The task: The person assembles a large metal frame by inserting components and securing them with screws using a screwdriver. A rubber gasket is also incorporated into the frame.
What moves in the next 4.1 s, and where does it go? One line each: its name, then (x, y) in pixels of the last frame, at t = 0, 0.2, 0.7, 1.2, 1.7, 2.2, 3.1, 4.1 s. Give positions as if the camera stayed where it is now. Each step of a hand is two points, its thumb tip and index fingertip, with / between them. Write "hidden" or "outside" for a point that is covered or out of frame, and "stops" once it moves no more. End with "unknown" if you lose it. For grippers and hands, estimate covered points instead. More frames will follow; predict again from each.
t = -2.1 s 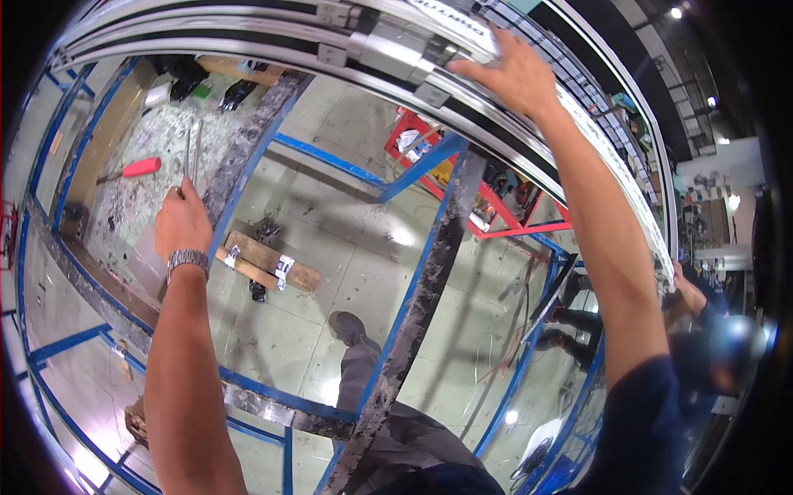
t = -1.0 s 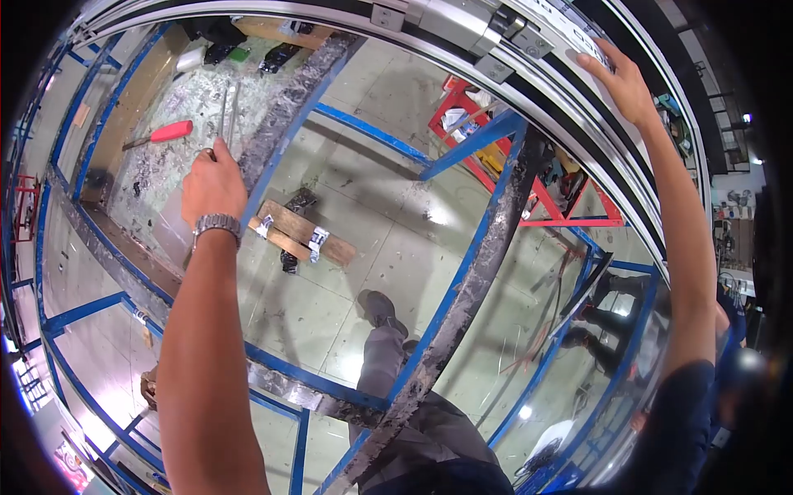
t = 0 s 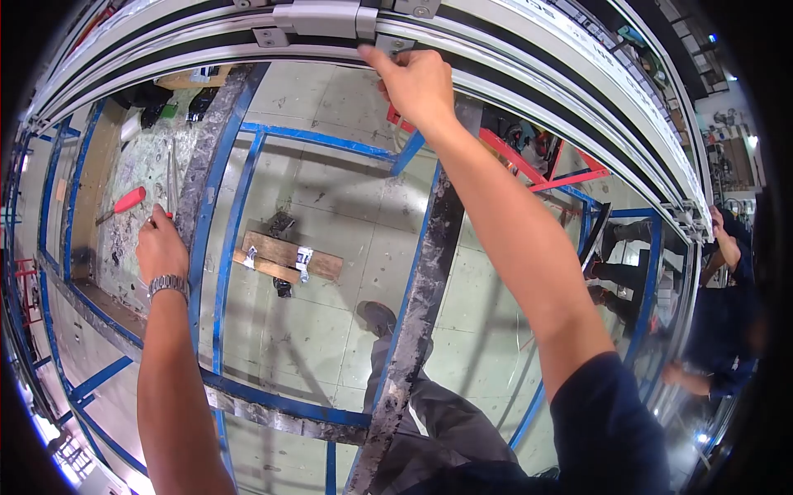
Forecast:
right hand: (367, 54)/(388, 81) (343, 86)/(369, 94) (379, 132)/(400, 122) (374, 132)/(402, 122) (454, 65)/(454, 32) outside/(547, 8) stops

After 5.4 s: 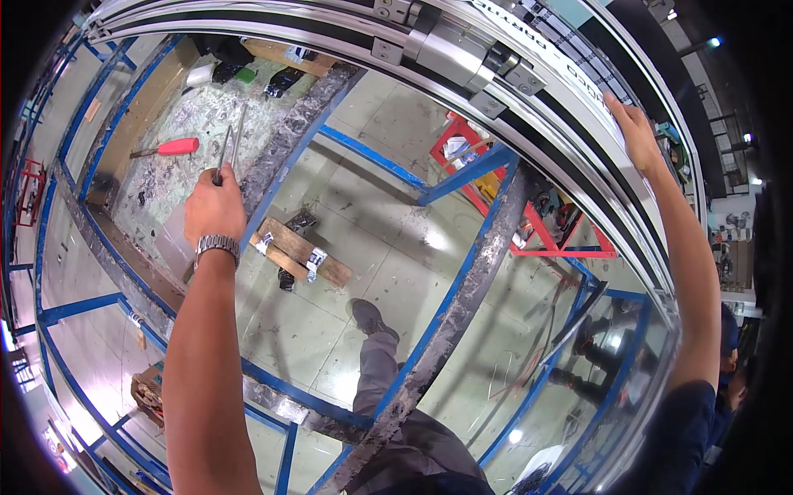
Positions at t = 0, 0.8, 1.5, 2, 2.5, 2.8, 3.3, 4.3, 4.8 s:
left hand: (227, 165)/(218, 175) (225, 166)/(216, 177) (226, 166)/(216, 176) (227, 165)/(216, 175) (227, 165)/(217, 176) (228, 164)/(216, 176) (228, 164)/(216, 174) (229, 165)/(223, 180) (228, 189)/(228, 189)
right hand: (609, 96)/(610, 113) (608, 94)/(611, 109) (608, 96)/(611, 110) (609, 96)/(611, 111) (609, 95)/(615, 107) (606, 97)/(612, 108) (608, 98)/(619, 107) (615, 101)/(616, 100) (590, 68)/(583, 58)

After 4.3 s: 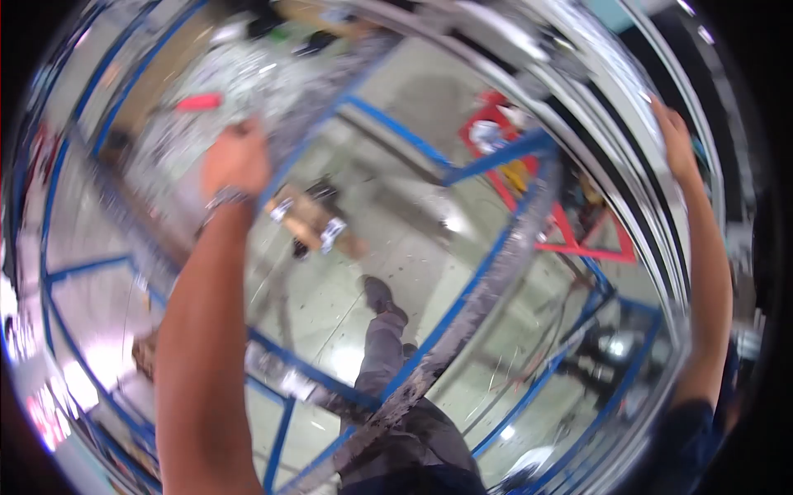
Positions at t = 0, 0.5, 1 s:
left hand: (256, 117)/(247, 135) (251, 144)/(251, 145) (232, 135)/(227, 122)
right hand: (656, 103)/(655, 103) (631, 68)/(625, 57) (669, 135)/(664, 133)

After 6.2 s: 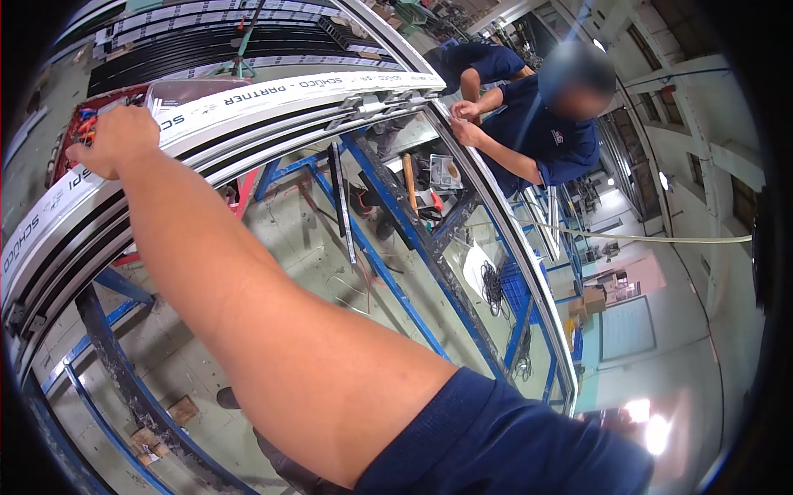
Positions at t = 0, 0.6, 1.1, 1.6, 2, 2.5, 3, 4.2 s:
left hand: (139, 117)/(125, 130) (129, 118)/(122, 127) (128, 119)/(123, 127) (90, 148)/(85, 160) (54, 397)/(54, 402) unknown

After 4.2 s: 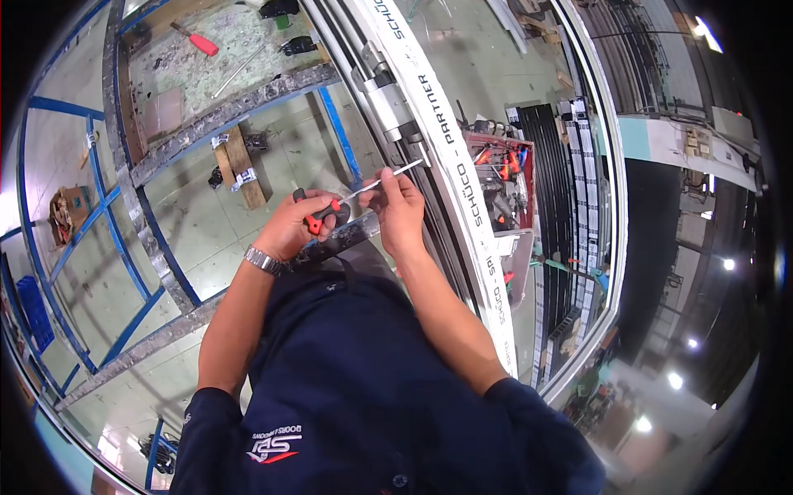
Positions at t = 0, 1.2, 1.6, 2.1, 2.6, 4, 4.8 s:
red and black T-handle hex screwdriver: (343, 200) (337, 185) (338, 198) (339, 188) (344, 199) stops
left hand: (328, 197)/(337, 201) (297, 188)/(315, 213) (312, 220)/(317, 189) (311, 218)/(332, 212) (330, 226)/(326, 211) (328, 192)/(350, 209) (330, 213)/(316, 184)
right hand: (391, 170)/(376, 176) (396, 164)/(384, 162) (397, 165)/(386, 163) (402, 162)/(386, 158) (405, 163)/(387, 159) (399, 163)/(382, 168) (397, 160)/(379, 164)

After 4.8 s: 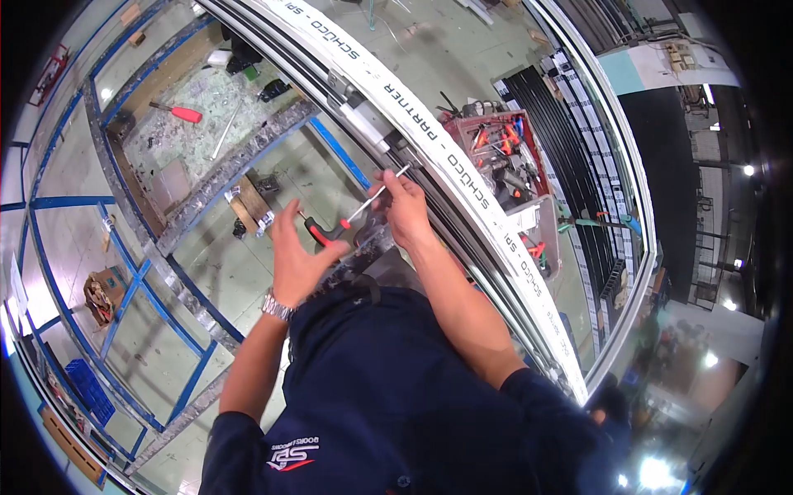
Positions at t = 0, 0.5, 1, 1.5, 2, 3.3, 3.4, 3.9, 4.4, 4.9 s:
red and black T-handle hex screwdriver: (348, 222) (350, 224) (351, 223) (353, 222) (345, 209) (345, 212) (343, 213) (273, 169) (272, 146) (269, 139)
left hand: (340, 236)/(322, 213) (323, 242)/(326, 233) (336, 249)/(321, 210) (347, 262)/(340, 243) (349, 218)/(354, 223) (337, 224)/(334, 215) (331, 221)/(334, 216) (256, 181)/(267, 174) (256, 154)/(266, 149) (243, 173)/(237, 150)
right hand: (390, 170)/(375, 178) (392, 170)/(376, 176) (385, 172)/(378, 175) (389, 171)/(377, 173) (388, 168)/(376, 167) (398, 168)/(384, 170) (396, 168)/(381, 172) (307, 107)/(297, 116) (311, 89)/(302, 99) (306, 91)/(295, 98)

